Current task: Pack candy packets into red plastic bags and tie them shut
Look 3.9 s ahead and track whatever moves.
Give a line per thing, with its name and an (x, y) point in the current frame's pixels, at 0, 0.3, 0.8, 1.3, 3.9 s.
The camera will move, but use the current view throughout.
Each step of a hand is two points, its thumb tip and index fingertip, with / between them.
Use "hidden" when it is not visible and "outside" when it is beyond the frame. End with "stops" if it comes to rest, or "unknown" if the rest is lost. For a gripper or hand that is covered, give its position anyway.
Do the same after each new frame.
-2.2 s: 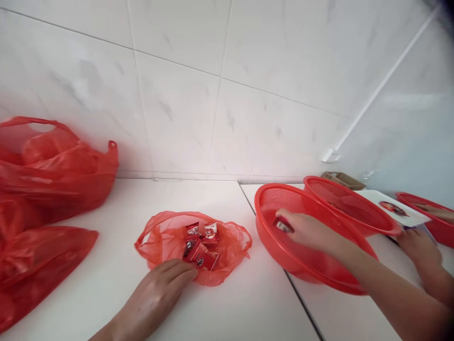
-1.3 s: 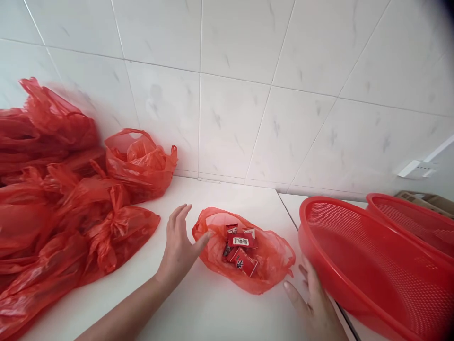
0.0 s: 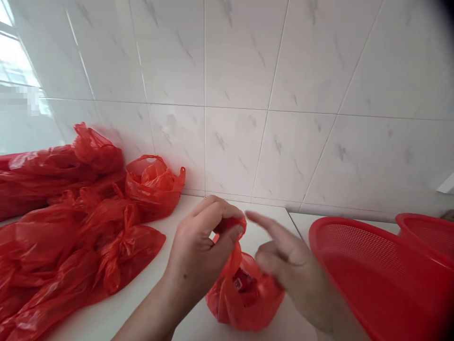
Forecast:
red plastic bag: (243, 289) (253, 290) (249, 276) (249, 281) hidden
left hand: (234, 223)/(243, 223) (260, 257)/(268, 241) (236, 225)/(238, 231) (242, 235)/(242, 242) (201, 237)/(201, 221)
right hand: (257, 246)/(250, 221) (258, 221)/(262, 249) (275, 225)/(256, 241) (266, 232)/(255, 226) (267, 240)/(262, 237)

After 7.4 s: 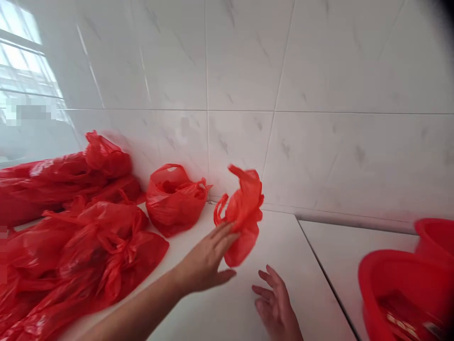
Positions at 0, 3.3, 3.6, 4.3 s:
red plastic bag: (241, 216) (261, 334) (254, 324) (257, 324)
left hand: (233, 269)/(240, 235) outside (210, 326)/(216, 326) (223, 294)/(240, 279)
right hand: (262, 293)/(266, 269) (282, 333)/(278, 321) outside (283, 340)/(274, 302)

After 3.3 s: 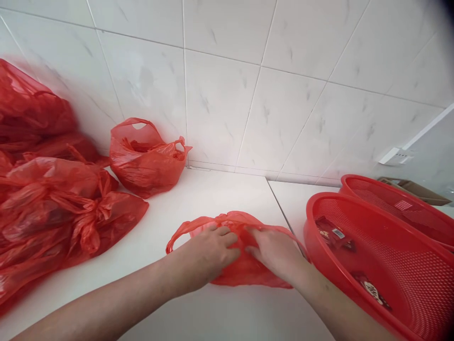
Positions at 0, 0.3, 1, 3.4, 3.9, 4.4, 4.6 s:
handful of red candy packets: (337, 237) (337, 237) (337, 237) (320, 225) (325, 216) (334, 203) (265, 218)
left hand: (216, 263)/(222, 262) (198, 255)/(204, 253) (207, 234)/(222, 222) (200, 213)/(195, 228) (201, 214)/(196, 228) (200, 214)/(195, 224) (200, 214)/(195, 224)
right hand: (254, 248)/(251, 243) (261, 256)/(260, 257) (255, 251)/(248, 233) (334, 230)/(339, 220) unknown

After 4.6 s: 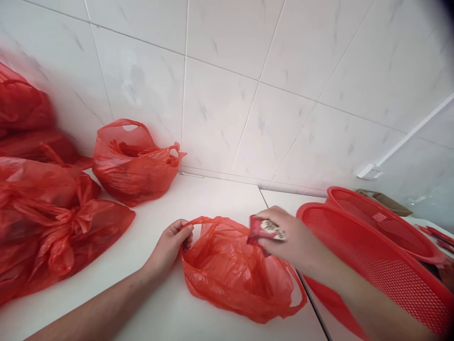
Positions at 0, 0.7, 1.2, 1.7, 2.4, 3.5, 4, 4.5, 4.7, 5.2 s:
red plastic bag: (238, 270) (234, 272) (233, 276) (230, 272) (249, 248) (229, 227) (228, 216) (234, 218) (237, 203) (234, 203)
handful of red candy packets: (264, 232) (224, 261) (221, 267) (230, 271) hidden hidden hidden hidden hidden hidden
left hand: (195, 225)/(189, 236) (194, 226)/(189, 237) (196, 227)/(190, 237) (195, 227)/(189, 236) (200, 179)/(192, 189) (187, 197)/(174, 172) unknown
right hand: (265, 240)/(255, 225) (272, 314)/(256, 296) (239, 267)/(228, 241) (247, 295)/(244, 266) (318, 255)/(311, 245) (269, 216)/(266, 186) (272, 217)/(259, 212) (243, 206)/(238, 202) (258, 182)/(254, 180) (263, 180)/(262, 179)

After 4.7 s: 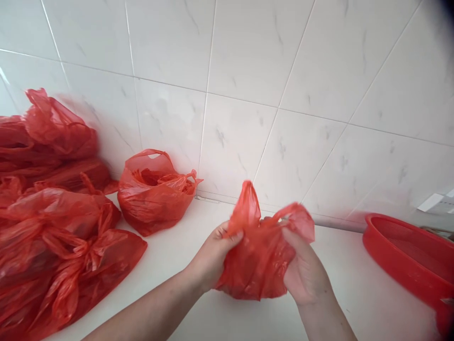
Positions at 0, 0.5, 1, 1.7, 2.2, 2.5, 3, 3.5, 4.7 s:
red plastic bag: (257, 256) (253, 256) (255, 255) (254, 267) (250, 284) (253, 292) (247, 288) (252, 286) (229, 262)
left hand: (243, 233)/(247, 229) (243, 225)/(242, 224) (229, 214)/(227, 223) (228, 213)/(224, 218) (247, 229)/(240, 243) (265, 253)/(262, 238) (245, 228)/(249, 223) (244, 245)/(256, 246) (217, 290)/(215, 261)
right hand: (283, 227)/(277, 223) (290, 225)/(287, 220) (315, 219)/(299, 220) (327, 225)/(289, 233) (259, 247)/(250, 220) (261, 231)/(250, 239) (253, 245)/(246, 229) (268, 238)/(257, 231) unknown

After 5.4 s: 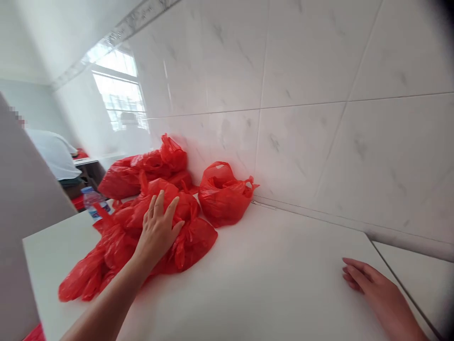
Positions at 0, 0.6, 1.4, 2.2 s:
left hand: (181, 221)/(179, 201) outside/(320, 292) (325, 315)/(311, 273) (327, 316)/(315, 278)
right hand: (348, 267)/(344, 262) (351, 266)/(342, 259) (382, 318)/(368, 304) outside

